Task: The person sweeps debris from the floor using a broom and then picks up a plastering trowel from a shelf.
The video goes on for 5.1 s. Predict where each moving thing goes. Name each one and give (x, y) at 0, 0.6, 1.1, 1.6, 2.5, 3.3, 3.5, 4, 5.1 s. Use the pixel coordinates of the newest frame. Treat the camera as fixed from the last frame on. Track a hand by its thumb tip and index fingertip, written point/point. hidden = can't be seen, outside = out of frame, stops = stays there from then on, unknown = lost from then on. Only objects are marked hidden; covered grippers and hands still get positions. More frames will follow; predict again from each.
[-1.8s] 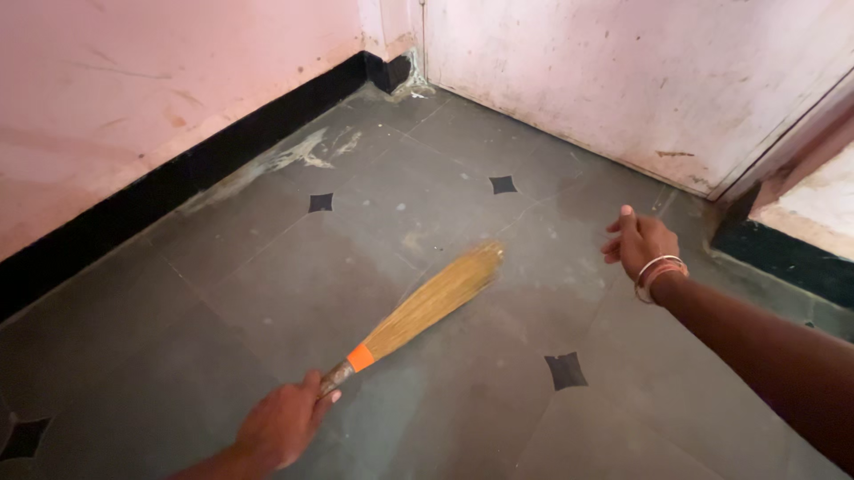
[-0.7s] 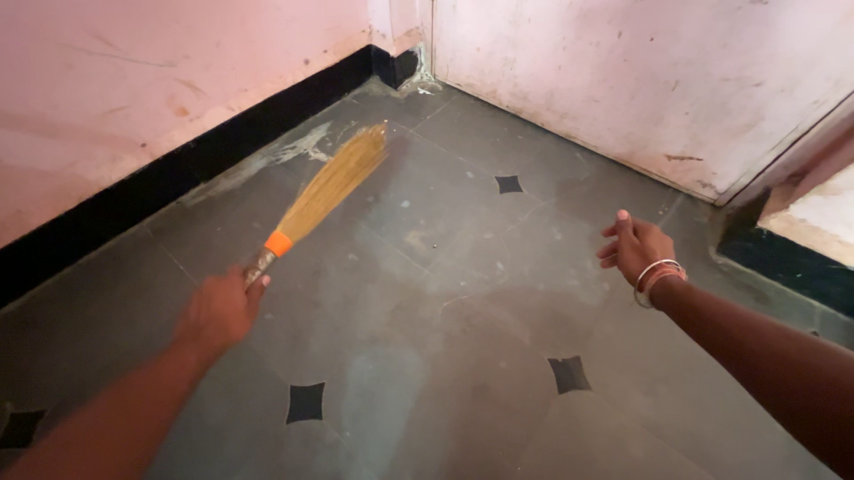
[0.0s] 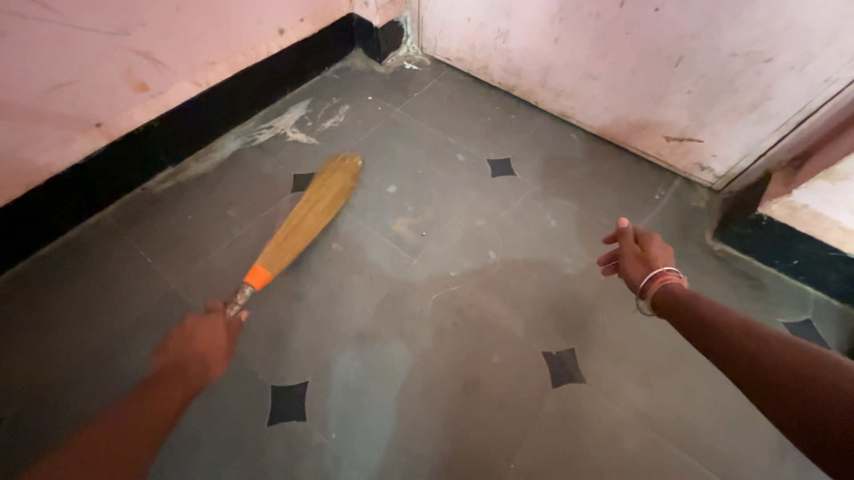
grass broom with orange band: (258, 277) (275, 308) (273, 272) (268, 282) (258, 264) (277, 286) (273, 269) (307, 215) (329, 207)
left hand: (241, 313)/(218, 331) (247, 343)/(224, 346) (250, 313)/(230, 327) (246, 317)/(224, 327) (243, 303)/(220, 321) (254, 320)/(235, 332) (257, 304)/(233, 323) (303, 245)/(300, 278) (329, 248)/(306, 248)
right hand: (622, 219)/(605, 243) (623, 215)/(606, 241) (623, 212)/(605, 239) (635, 213)/(614, 239) (626, 213)/(606, 241) (618, 214)/(602, 241) (620, 213)/(603, 239) (621, 216)/(603, 243) (566, 188)/(555, 215)

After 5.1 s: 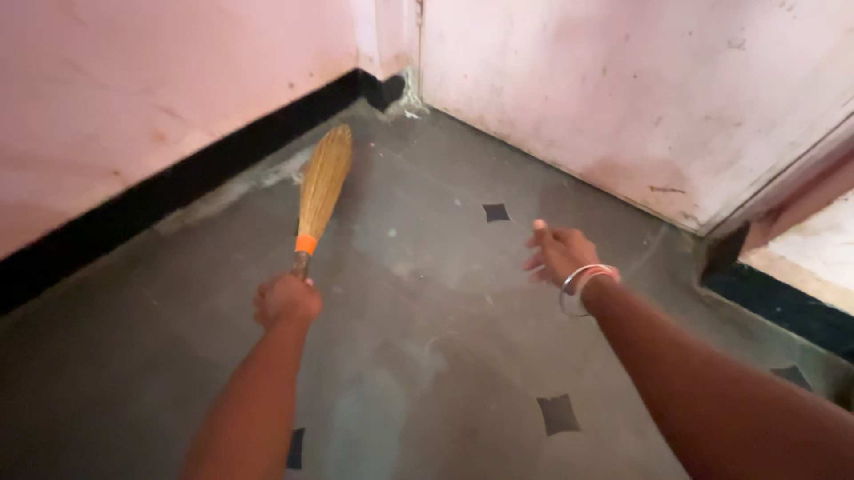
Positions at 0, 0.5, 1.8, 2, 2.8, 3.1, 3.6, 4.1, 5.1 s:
grass broom with orange band: (306, 244) (318, 272) (343, 280) stops
left hand: (310, 282)/(288, 283) (321, 313)/(286, 309) (313, 288)/(313, 268) (317, 285)/(315, 273) (324, 261)/(319, 262) (331, 267)/(323, 270) (343, 281)/(328, 278) (342, 283)/(325, 282) (346, 286)/(328, 285)
right hand: (539, 221)/(531, 246) (485, 260)/(484, 279) (515, 267)/(516, 260) (515, 268)/(519, 262) (516, 248)/(521, 256) (523, 255)/(539, 264) (522, 277)/(523, 259) (512, 283)/(515, 269) (511, 282)/(514, 270)

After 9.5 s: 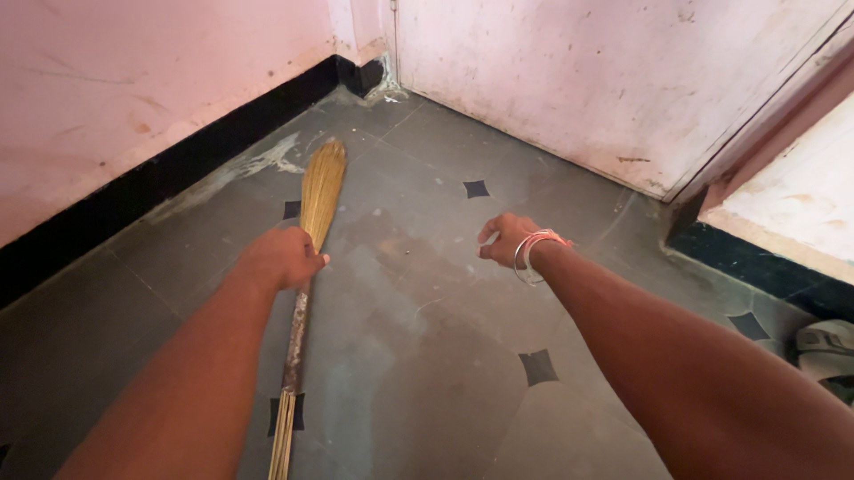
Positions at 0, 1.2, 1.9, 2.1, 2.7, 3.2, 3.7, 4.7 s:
grass broom with orange band: (315, 245) (296, 270) (343, 259) (359, 251) (365, 243) (374, 243) stops
left hand: (325, 262)/(308, 260) (274, 380)/(259, 387) (405, 348)/(396, 355) (438, 321)/(432, 329) (445, 281)/(442, 276) (405, 285)/(394, 273) (360, 272)/(346, 257) (305, 303)/(291, 287)
right hand: (480, 255)/(483, 242) (485, 263)/(486, 253) (495, 269)/(497, 259) (501, 272)/(503, 262) (502, 278)/(504, 267) (503, 274)/(505, 262) (478, 307)/(479, 290) (454, 316)/(458, 297)

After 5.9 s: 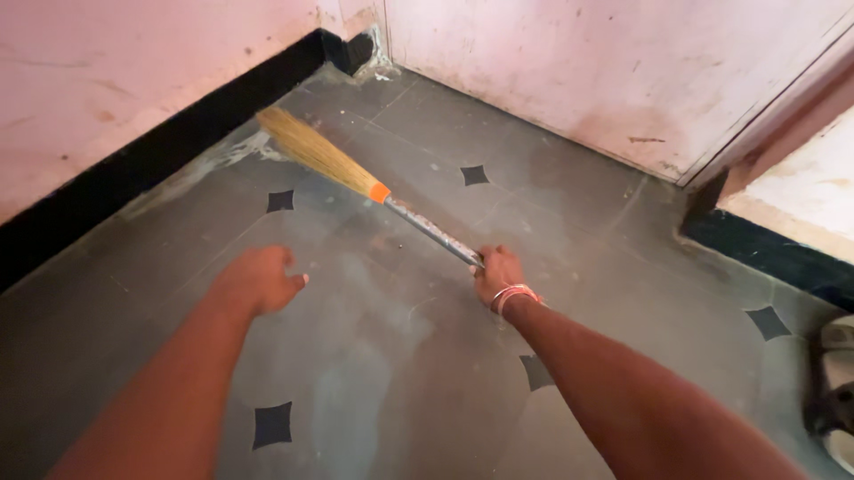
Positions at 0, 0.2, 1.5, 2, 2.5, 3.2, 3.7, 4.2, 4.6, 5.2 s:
grass broom with orange band: (379, 193) (386, 170) (513, 118) (530, 182) (545, 239) (535, 260) (508, 276) (557, 249) (564, 292) (507, 270)
left hand: (301, 281)/(285, 263) (303, 276)/(284, 255) (300, 272)/(281, 245) (305, 270)/(287, 243) (309, 272)/(290, 245) (316, 280)/(297, 257) (313, 281)/(293, 259) (309, 280)/(290, 256) (313, 278)/(292, 251) (305, 280)/(284, 257)
right hand: (474, 268)/(477, 257) (483, 259)/(488, 247) (492, 156)/(504, 177) (529, 218)/(544, 219) (552, 270)/(557, 266) (537, 288)/(546, 280) (520, 301)/(509, 285) (549, 275)/(562, 270) (560, 316)/(565, 307) (507, 297)/(518, 292)

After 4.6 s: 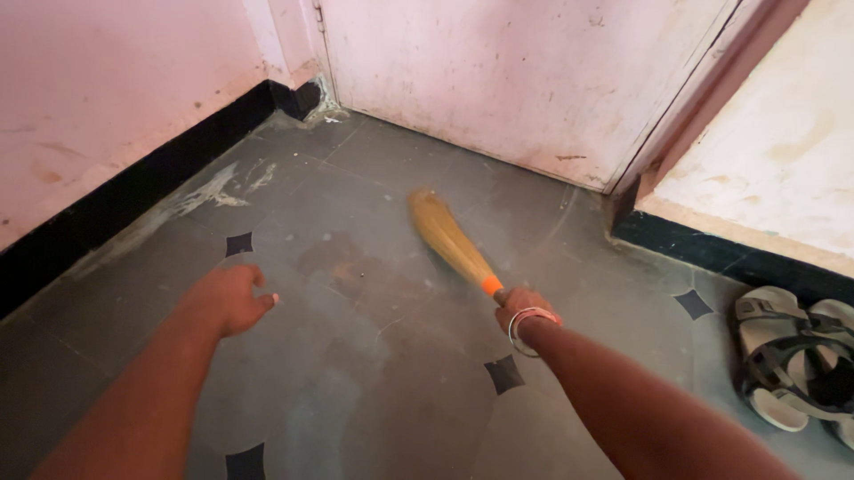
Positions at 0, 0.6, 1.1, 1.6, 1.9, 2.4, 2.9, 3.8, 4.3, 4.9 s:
grass broom with orange band: (491, 285) (443, 273) (483, 277) (457, 263) (439, 244) (442, 241) (434, 249) (581, 138) hidden hidden
left hand: (274, 300)/(253, 279) (267, 302)/(246, 285) (272, 302)/(253, 283) (271, 300)/(253, 281) (272, 303)/(255, 283) (266, 297)/(246, 277) (270, 330)/(253, 290) (278, 272)/(148, 70) unknown
right hand: (499, 310)/(506, 303) (452, 299)/(463, 295) (493, 304)/(490, 292) (472, 291)/(467, 278) (455, 272)/(464, 266) (461, 269)/(464, 261) (455, 278)/(459, 271) (683, 195)/(652, 219) unknown

